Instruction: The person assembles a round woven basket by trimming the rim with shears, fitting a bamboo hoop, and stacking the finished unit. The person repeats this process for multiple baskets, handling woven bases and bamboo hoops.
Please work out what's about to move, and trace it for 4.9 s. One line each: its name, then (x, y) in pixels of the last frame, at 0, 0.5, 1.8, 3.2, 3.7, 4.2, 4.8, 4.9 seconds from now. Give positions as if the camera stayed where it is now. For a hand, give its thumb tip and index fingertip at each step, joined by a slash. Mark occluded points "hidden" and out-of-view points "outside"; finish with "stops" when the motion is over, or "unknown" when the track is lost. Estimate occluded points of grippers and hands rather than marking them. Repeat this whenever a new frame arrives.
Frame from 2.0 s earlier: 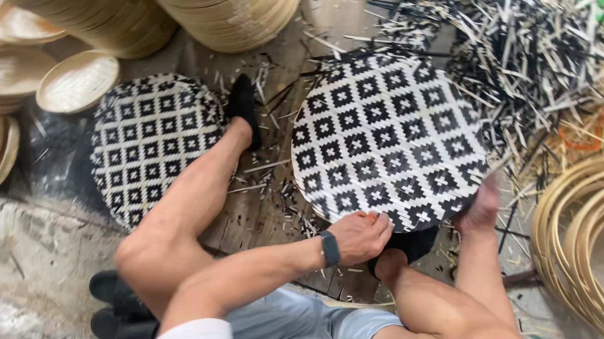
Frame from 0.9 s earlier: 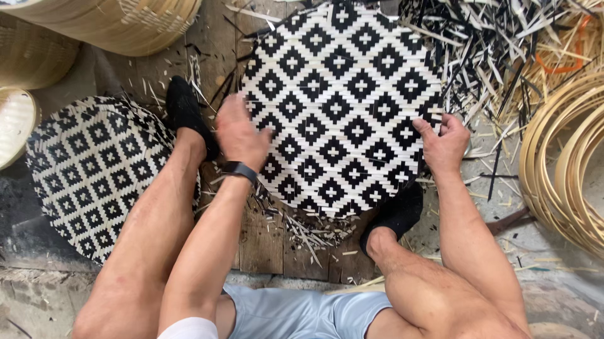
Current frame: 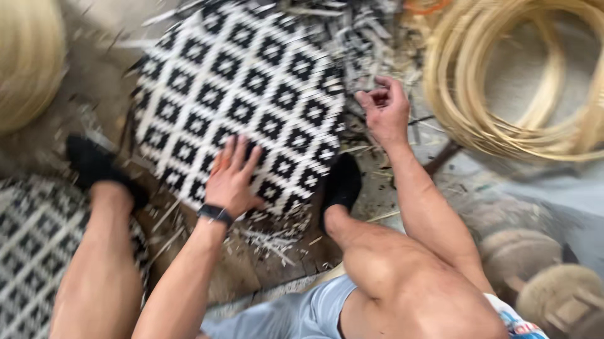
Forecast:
bamboo hoop: hidden outside outside (277, 68) (324, 128) (327, 196) (373, 183) (373, 179)
right hand: (367, 94)/(383, 82) outside outside outside outside (344, 43)/(383, 38) (264, 43)/(363, 40) (269, 38)/(363, 24)

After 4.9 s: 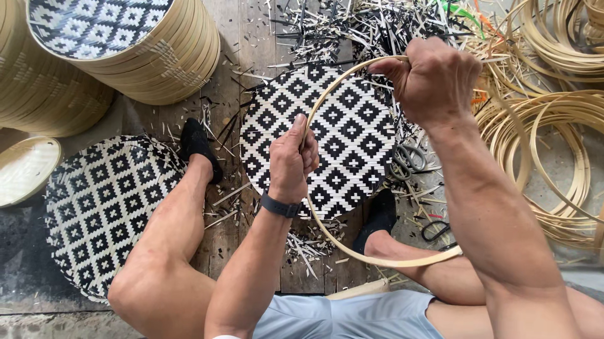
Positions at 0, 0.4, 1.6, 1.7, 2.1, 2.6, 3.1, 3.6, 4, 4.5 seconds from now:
bamboo hoop: (415, 160) (357, 84) (340, 101) (336, 106) (328, 143) (314, 114) (314, 130) (312, 132) (313, 135) (312, 137)
left hand: (297, 119)/(306, 145) (211, 93)/(243, 102) (231, 101)/(237, 104) (219, 105)/(242, 116) (227, 125)/(235, 143) (216, 131)/(229, 141) (247, 142)/(241, 140) (248, 145)/(243, 139) (249, 149)/(243, 145) (251, 149)/(245, 146)
right hand: (378, 67)/(421, 77) (490, 42)/(460, 63) (450, 76)/(432, 80) (439, 82)/(423, 89) (411, 87)/(406, 110) (400, 101)/(397, 103) (377, 129)/(376, 112) (374, 128)/(378, 125) (373, 130)/(377, 128) (370, 130)/(373, 129)

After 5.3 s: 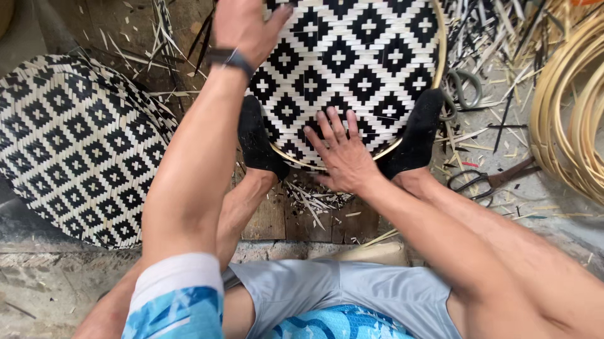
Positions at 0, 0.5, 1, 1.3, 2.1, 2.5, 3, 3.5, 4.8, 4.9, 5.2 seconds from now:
black-and-white woven mat: (342, 68) (343, 62) (341, 69) (352, 91) (348, 94) (350, 92) (349, 103) (352, 97) (345, 97) (345, 97) (335, 116)
bamboo hoop: (342, 62) (343, 57) (343, 72) (352, 89) (349, 95) (352, 92) (349, 103) (353, 97) (345, 98) (345, 98) (335, 117)
right hand: (312, 178)/(305, 127) (297, 166)/(311, 124) (333, 61)/(349, 27) outside outside/(419, 15) outside (273, 10)/(320, 4) (244, 37)/(290, 25) (590, 162)/(603, 153) (536, 158)/(541, 156) (444, 90)/(439, 97)

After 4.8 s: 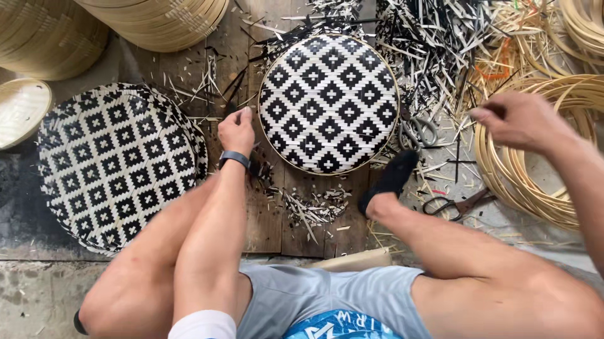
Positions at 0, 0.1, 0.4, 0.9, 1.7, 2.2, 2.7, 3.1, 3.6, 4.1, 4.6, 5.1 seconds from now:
black-and-white woven mat: (328, 104) (328, 104) (322, 127) (336, 70) (324, 143) (332, 122) (333, 119) (323, 132) (324, 122) (323, 122) (323, 122) (322, 129)
bamboo hoop: (328, 105) (328, 105) (322, 128) (338, 60) hidden hidden hidden hidden hidden hidden hidden hidden
round wooden mold with square handle: hidden hidden hidden (338, 53) (322, 140) (329, 122) (332, 119) (322, 130) (323, 120) (322, 120) (322, 120) (321, 127)
grey-handled shears: (417, 127) (417, 127) (417, 127) (417, 127) (417, 127) (417, 127) (417, 127) (402, 123) (409, 161) (400, 149) (404, 129) (404, 141)
left hand: (247, 108)/(243, 111) (246, 113)/(243, 119) (244, 109)/(247, 126) (213, 71)/(242, 74) (266, 120)/(255, 118) (325, 133)/(278, 123) (313, 132)/(276, 104) (311, 141)/(271, 126) (307, 125)/(276, 106) (307, 125)/(277, 106) (309, 126)/(278, 106) (306, 127)/(286, 94)
right hand: (473, 114)/(484, 116) (448, 122)/(455, 129) (394, 107)/(393, 118) (461, 58)/(435, 61) (383, 135)/(383, 146) (330, 120)/(326, 85) (336, 116)/(341, 78) (404, 137)/(419, 123) (399, 173)/(414, 176) (401, 156)/(414, 159) (404, 135)/(418, 133) (405, 144)/(416, 141)

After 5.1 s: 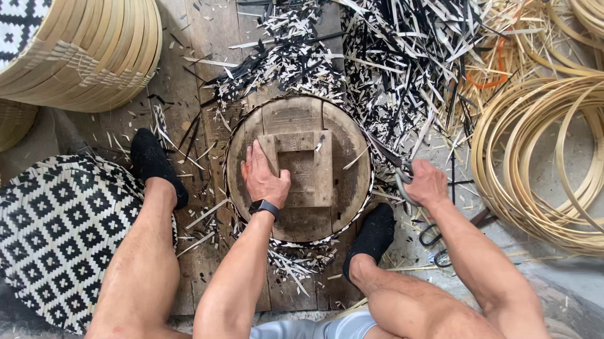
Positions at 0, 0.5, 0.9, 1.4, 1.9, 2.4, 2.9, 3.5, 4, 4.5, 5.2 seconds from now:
grey-handled shears: (396, 164) (382, 134) (390, 156) (388, 141) (394, 166) (387, 144) (391, 155) (366, 122) (375, 138) (367, 122) (361, 126)
left hand: (282, 169)/(253, 138) (283, 167)/(253, 137) (284, 163)/(271, 123) (289, 161)/(278, 122) (291, 156)/(275, 119) (286, 182)/(250, 168) (281, 183)/(251, 158) (282, 182)/(252, 157) (277, 180)/(256, 147) (281, 179)/(260, 145) (280, 175)/(269, 138)
right hand: (398, 169)/(409, 163) (386, 142)/(400, 135) (391, 161)/(403, 162) (389, 149)/(403, 151) (396, 172)/(407, 173) (389, 149)/(401, 149) (392, 159)/(408, 155) (378, 135)/(394, 121) (381, 153)/(399, 140) (376, 134)/(395, 125) (379, 136)/(385, 126)

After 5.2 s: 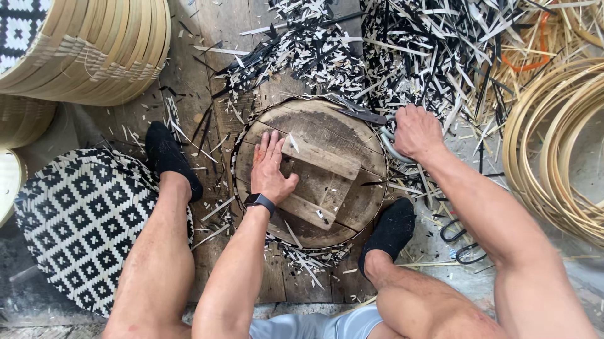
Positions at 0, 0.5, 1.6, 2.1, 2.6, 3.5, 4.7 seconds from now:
grey-handled shears: (378, 121) (362, 109) (356, 108) (371, 121) (387, 143) (395, 148) (386, 142)
left hand: (292, 174)/(281, 136) (300, 192)/(250, 192) (287, 186)/(243, 166) (283, 174)/(251, 145) (287, 177)/(236, 171) (282, 189)/(233, 179) (281, 184)/(245, 157)
right hand: (398, 132)/(404, 121) (380, 119)/(387, 103) (379, 118)/(386, 108) (376, 133)/(396, 123) (391, 156)/(407, 141) (397, 158)/(412, 151) (390, 160)/(412, 142)

